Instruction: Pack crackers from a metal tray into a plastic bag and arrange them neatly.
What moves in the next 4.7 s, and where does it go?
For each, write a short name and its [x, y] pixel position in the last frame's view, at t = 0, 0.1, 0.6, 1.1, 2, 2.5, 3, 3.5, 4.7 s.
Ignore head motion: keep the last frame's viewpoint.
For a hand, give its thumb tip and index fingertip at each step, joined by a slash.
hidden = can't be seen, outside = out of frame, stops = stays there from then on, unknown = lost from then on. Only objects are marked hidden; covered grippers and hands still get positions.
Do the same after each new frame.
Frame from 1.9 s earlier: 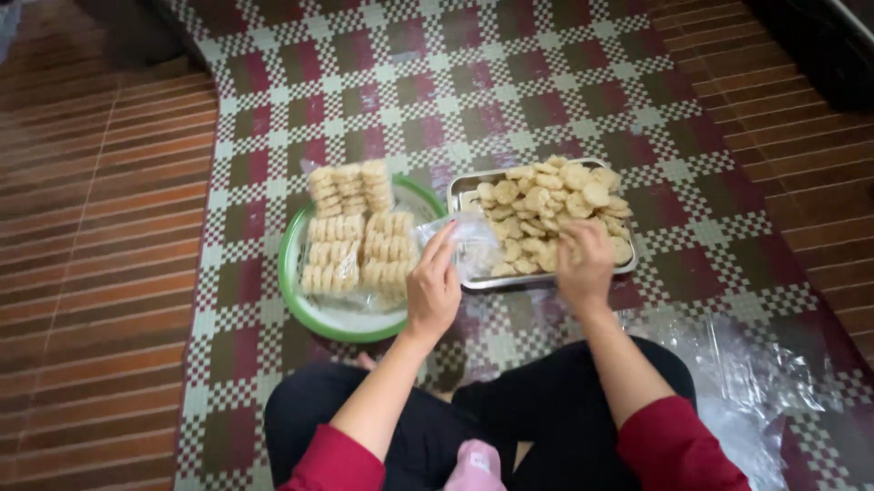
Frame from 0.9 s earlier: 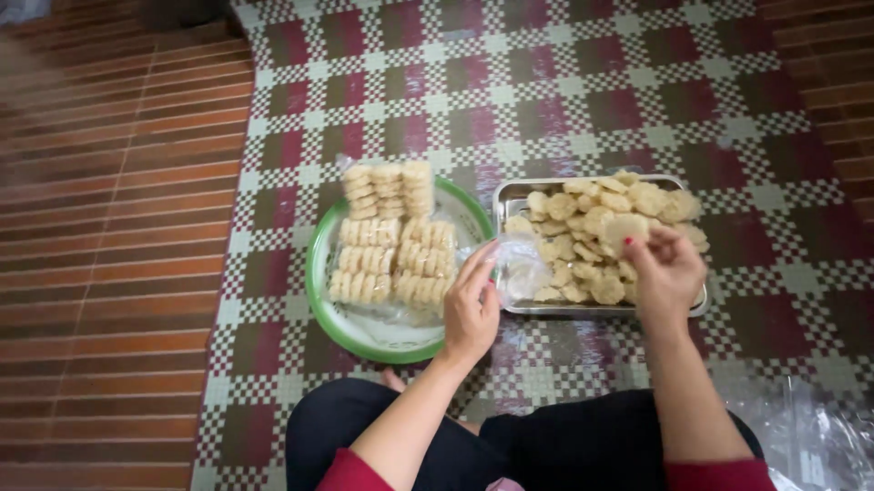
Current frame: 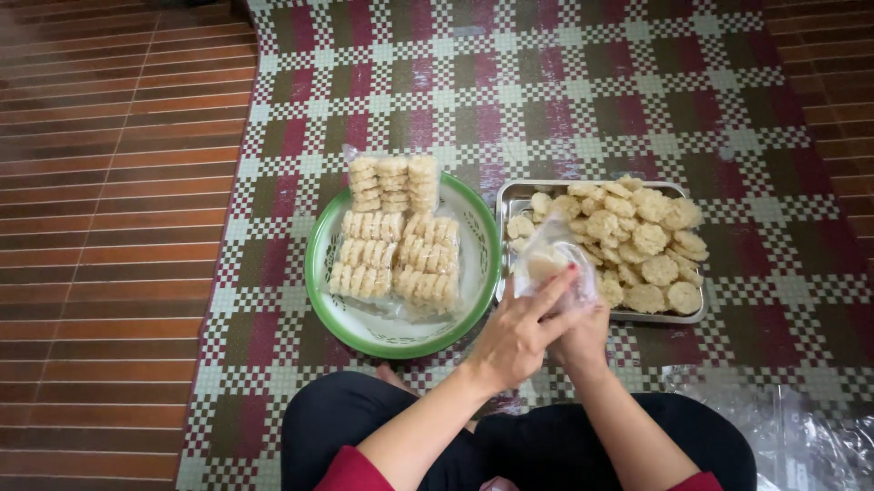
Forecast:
clear plastic bag: [553, 269] [551, 264] [575, 269] [555, 282] [551, 281] [551, 282] [549, 289] stops
round pale rice cracker: [546, 265] [547, 262] [564, 264] [529, 286] [531, 287] [536, 288] [525, 294] stops
left hand: [552, 314]/[593, 303] [548, 314]/[589, 312] [557, 309]/[479, 253] [542, 294]/[529, 241] [512, 269]/[514, 255] [514, 286]/[529, 245] [554, 301]/[544, 256] [558, 314]/[523, 257] [525, 289]/[504, 265]
right hand: [552, 290]/[561, 301] [560, 286]/[565, 293] [590, 269]/[588, 265] [531, 298]/[540, 289] [535, 293]/[540, 290] [548, 286]/[544, 286] [533, 303]/[534, 297] [528, 316]/[521, 298] [513, 302]/[531, 308]

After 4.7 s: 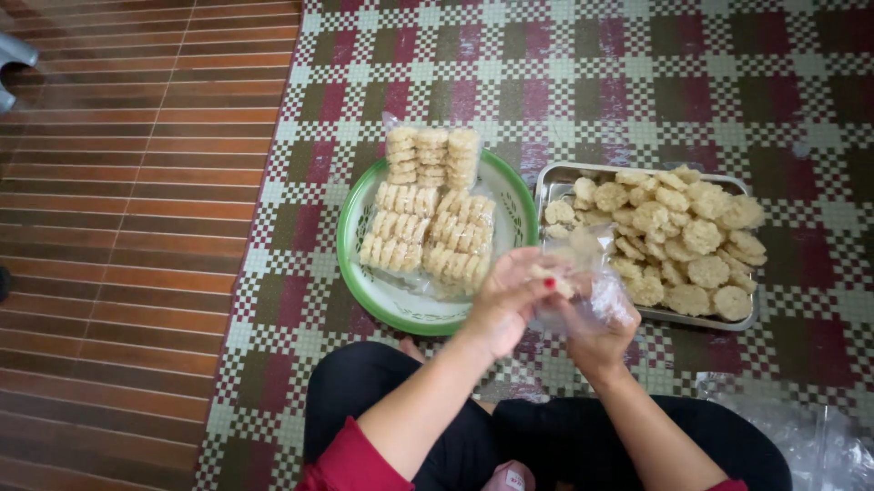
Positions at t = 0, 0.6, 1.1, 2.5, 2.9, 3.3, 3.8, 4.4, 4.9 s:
clear plastic bag: [580, 282] [577, 285] [569, 269] [552, 260] [572, 270] [572, 267] [571, 262] [573, 273] [551, 274]
round pale rice cracker: [552, 280] [540, 279] [523, 269] [503, 256] [524, 269] [533, 268] [538, 259] [532, 264] hidden
round pale rice cracker: hidden hidden hidden [546, 271] [545, 261] [551, 258] [555, 250] [545, 257] hidden
left hand: [559, 275]/[538, 249] [581, 295]/[529, 218] [556, 269]/[510, 223] [528, 242]/[487, 210] [560, 270]/[513, 211] [563, 280]/[524, 215] [559, 261]/[510, 227] [562, 258]/[544, 231] [534, 241]/[531, 244]
right hand: [544, 288]/[562, 295] [558, 283]/[566, 307] [533, 293]/[559, 260] [560, 282]/[570, 271] [562, 275]/[566, 275] [585, 283]/[581, 296] [550, 279]/[563, 270] [536, 287]/[555, 273] [562, 292]/[570, 298]

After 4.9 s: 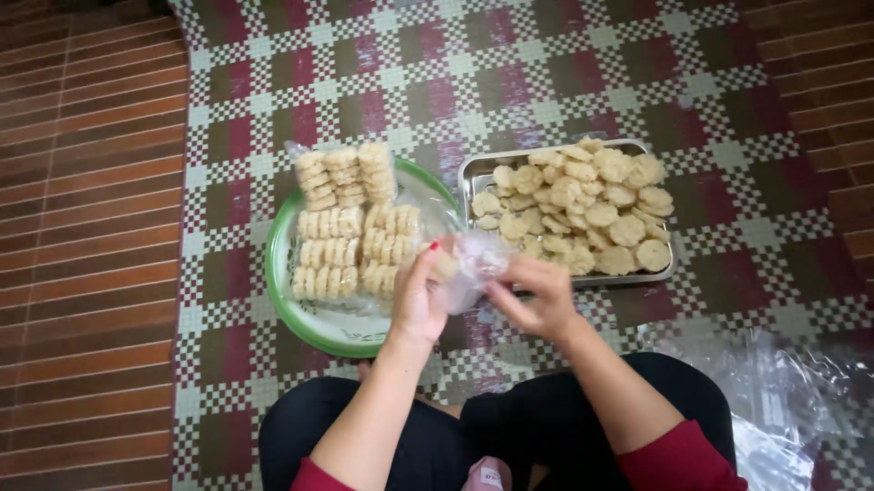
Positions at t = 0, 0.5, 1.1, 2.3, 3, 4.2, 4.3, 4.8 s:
clear plastic bag: [467, 267] [447, 253] [447, 255] [476, 263] [450, 262] [450, 260] [454, 260] [473, 262]
round pale rice cracker: hidden [581, 254] [494, 267] [457, 251] hidden hidden hidden hidden
round pale rice cracker: hidden hidden hidden hidden [611, 220] [475, 260] [475, 261] [462, 249]
left hand: [443, 239]/[443, 241] [414, 229]/[421, 229] [420, 227]/[414, 219] [466, 262]/[450, 242] [426, 237]/[418, 228] [417, 241]/[413, 221] [428, 243]/[421, 226] [459, 257]/[445, 232]
right hand: [481, 283]/[490, 287] [586, 259]/[586, 244] [511, 251]/[516, 239] [466, 272]/[484, 293] [595, 217]/[595, 208] [480, 270]/[488, 267] [478, 266]/[488, 269] [495, 257]/[493, 266]

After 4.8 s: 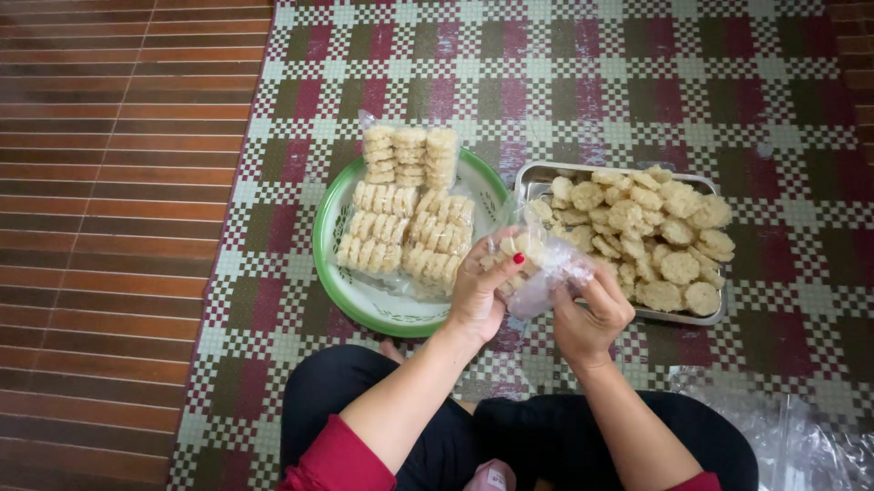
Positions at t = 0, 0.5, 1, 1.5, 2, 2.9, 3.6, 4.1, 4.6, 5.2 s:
clear plastic bag: [535, 265] [532, 266] [536, 265] [535, 268] [515, 258] [503, 244] [532, 265] [540, 272] [551, 278] [563, 286]
round pale rice cracker: [527, 250] [513, 244] [516, 245] [513, 247] [499, 230] [481, 220] [512, 241] [526, 252] hidden hidden
round pale rice cracker: hidden hidden hidden hidden [731, 248] [601, 255] [554, 284] [558, 280] [554, 263] hidden
left hand: [521, 257]/[509, 230] [512, 247]/[509, 225] [502, 250]/[506, 217] [503, 249]/[509, 216] [472, 230]/[491, 209] [459, 229]/[469, 200] [494, 251]/[499, 215] [508, 264]/[511, 229] [523, 283]/[527, 236] [510, 259]/[547, 260]
right hand: [560, 264]/[559, 273] [540, 273]/[541, 279] [526, 285]/[546, 299] [523, 290]/[540, 293] [701, 261]/[709, 247] [609, 270]/[626, 253] [558, 284]/[566, 288] [556, 291]/[574, 291] [574, 286]/[598, 308] [602, 263]/[604, 278]

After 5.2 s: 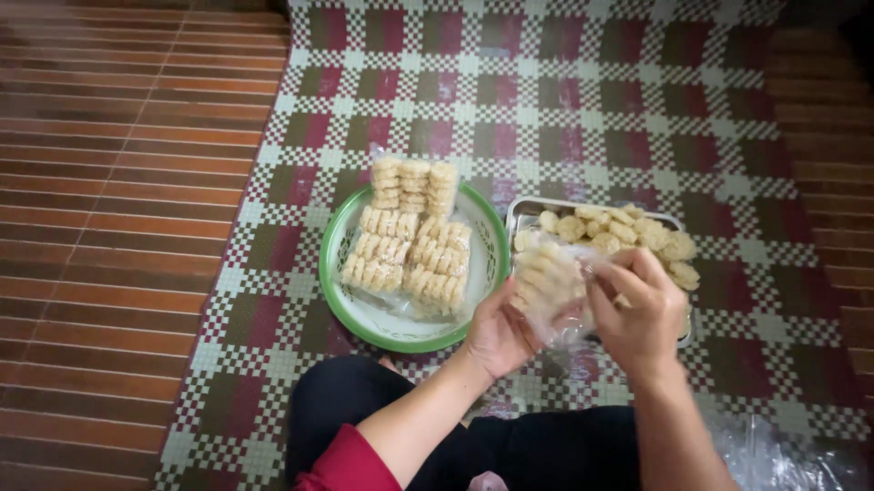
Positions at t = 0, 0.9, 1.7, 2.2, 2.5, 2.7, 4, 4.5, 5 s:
clear plastic bag: [557, 289] [520, 304] [505, 342] [558, 336] [557, 379] [561, 367] [551, 365] [536, 340] [534, 371]
left hand: [510, 267]/[540, 271] [448, 317]/[532, 269] [475, 345]/[496, 318] [505, 324]/[518, 299] [528, 345]/[539, 324] [517, 341]/[522, 334] [505, 336]/[520, 328] [474, 370]/[527, 310] [476, 366]/[502, 313]
right hand: [591, 265]/[593, 277] [572, 357]/[559, 341] [536, 335]/[521, 301] [612, 344]/[587, 304] [567, 371]/[541, 350] [636, 341]/[592, 322] [579, 407]/[556, 392] [550, 382]/[544, 347] [527, 448]/[525, 406]

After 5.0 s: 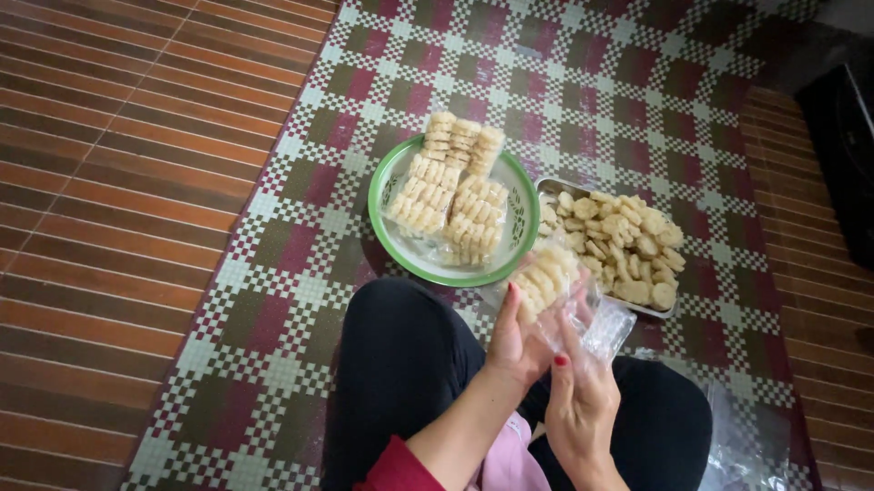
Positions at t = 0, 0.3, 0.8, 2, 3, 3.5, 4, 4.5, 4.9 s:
clear plastic bag: [567, 300] [566, 320] [567, 321] [550, 197] [529, 190] [546, 207] stops
round pale rice cracker: hidden hidden hidden [633, 274] [631, 261] [560, 225] [527, 226] stops
left hand: [516, 293]/[532, 258] [517, 310]/[541, 266] [505, 305]/[543, 262] [496, 147]/[553, 149] [483, 154]/[508, 154] [516, 181]/[516, 163] [526, 187]/[536, 182] [532, 204]/[524, 169] [535, 213]/[525, 174]
right hand: [558, 360]/[558, 325] [543, 388]/[538, 350] [521, 374]/[554, 315] [621, 276]/[626, 262] [640, 274]/[647, 269] [566, 259]/[568, 254] [534, 241]/[554, 225] [529, 261]/[550, 262] [596, 249]/[604, 234]

